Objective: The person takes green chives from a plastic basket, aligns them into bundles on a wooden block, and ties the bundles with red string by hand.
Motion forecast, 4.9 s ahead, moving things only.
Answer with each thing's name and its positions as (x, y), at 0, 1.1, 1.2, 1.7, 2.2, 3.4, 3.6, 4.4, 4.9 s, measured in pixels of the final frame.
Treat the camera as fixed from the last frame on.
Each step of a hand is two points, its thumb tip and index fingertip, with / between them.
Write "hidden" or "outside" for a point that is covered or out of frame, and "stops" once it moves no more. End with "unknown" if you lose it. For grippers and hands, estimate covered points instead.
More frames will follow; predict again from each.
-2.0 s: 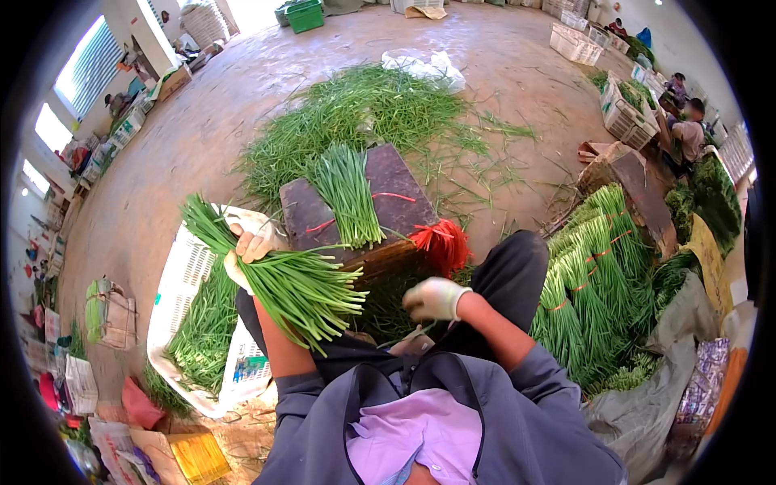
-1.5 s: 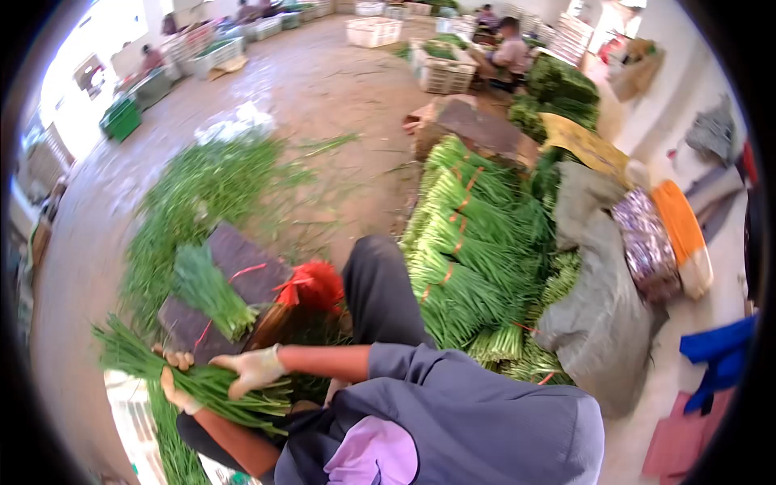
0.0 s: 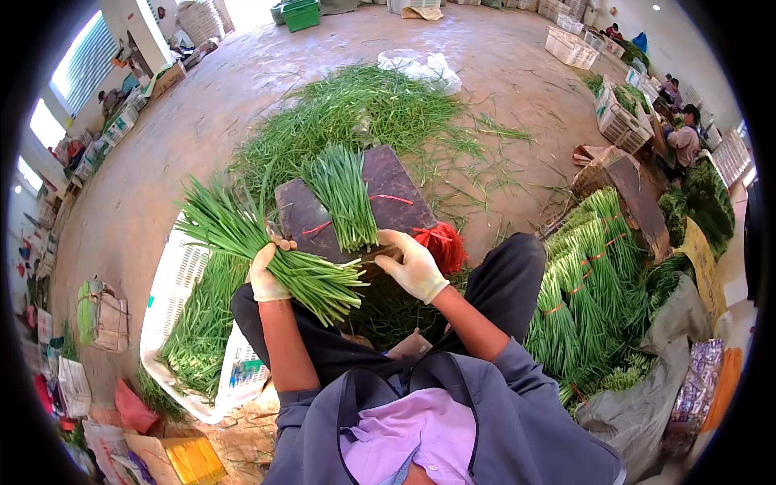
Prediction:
bunch of green chives: (274, 255) (256, 263) (256, 265) (279, 262) (294, 261) (456, 171) (433, 151) (360, 182) (362, 183)
left hand: (269, 246)/(265, 220) (242, 256)/(235, 232) (240, 258)/(234, 233) (257, 258)/(270, 227) (281, 256)/(292, 224) (379, 232)/(385, 216) (375, 219)/(376, 213) (308, 223)/(304, 221) (302, 219)/(294, 216)
right hand: (380, 261)/(380, 237) (409, 317)/(411, 311) (413, 316)/(416, 310) (330, 274)/(328, 260) (342, 271)/(343, 267) (436, 200)/(434, 190) (420, 175)/(420, 174) (362, 214)/(392, 187) (406, 198)/(416, 193)

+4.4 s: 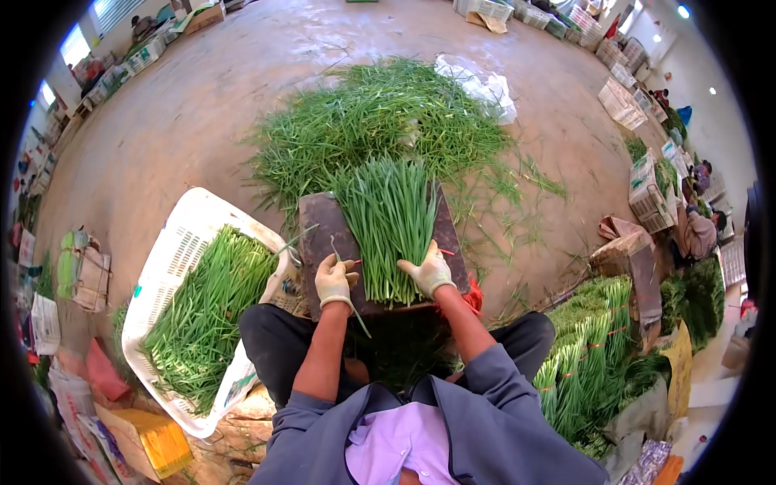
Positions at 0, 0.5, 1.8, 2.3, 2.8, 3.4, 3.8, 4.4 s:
left hand: (338, 261)/(331, 253) (332, 258)/(322, 247) (399, 275)/(401, 263) (410, 277)/(408, 268) (430, 270)/(417, 259) (412, 267)/(411, 270) (412, 268)/(410, 271) (401, 282)/(395, 268)
right hand: (399, 265)/(437, 239) (453, 264)/(462, 258) (453, 260)/(467, 242) (437, 274)/(441, 268) (444, 269)/(442, 266) (437, 270)/(440, 262) (420, 277)/(425, 272) (464, 334)/(458, 327)

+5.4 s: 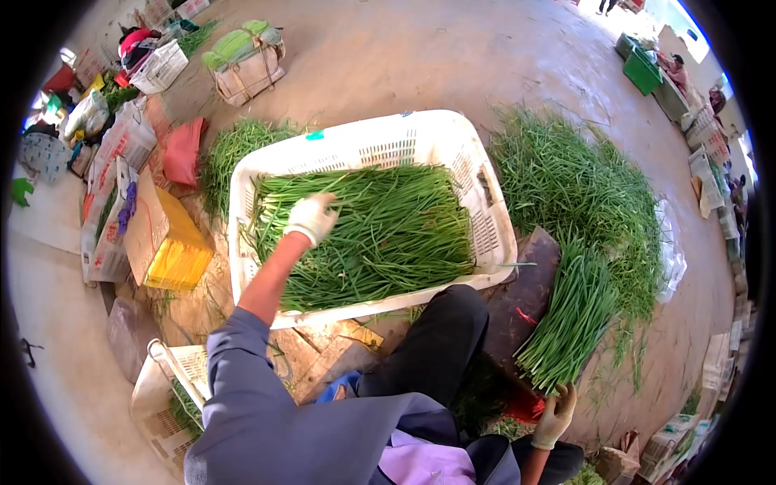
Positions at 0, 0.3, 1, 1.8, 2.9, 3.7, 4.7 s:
bunch of green chives: hidden hidden (418, 220) (420, 223) (464, 215) (580, 346) (532, 325)
left hand: (335, 213)/(334, 200) (305, 244)/(305, 218) (431, 211)/(416, 179) (430, 227)/(422, 199) (408, 259)/(412, 219) (550, 321)/(589, 323) (554, 285)/(557, 281)
right hand: (550, 397)/(571, 382) (547, 388)/(565, 370) (544, 408)/(564, 392) (534, 385)/(550, 370) (508, 197)/(516, 188) (610, 368)/(626, 356) (546, 440)/(541, 434)

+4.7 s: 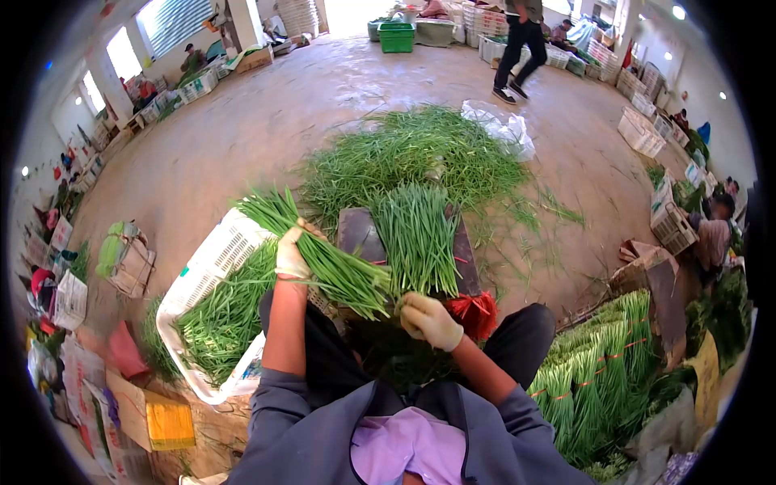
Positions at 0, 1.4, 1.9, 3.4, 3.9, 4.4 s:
bunch of green chives: (321, 256) (297, 249) (296, 247) (313, 247) (286, 244) (278, 249)
left hand: (302, 225)/(305, 222) (283, 226)/(291, 227) (283, 225)/(290, 226) (307, 238)/(306, 222) (276, 238)/(275, 225) (258, 234)/(262, 223)
right hand: (405, 305)/(399, 306) (397, 348)/(400, 341) (395, 337)/(398, 330) (374, 287)/(384, 281) (409, 337)/(413, 335) (419, 358)/(420, 354)

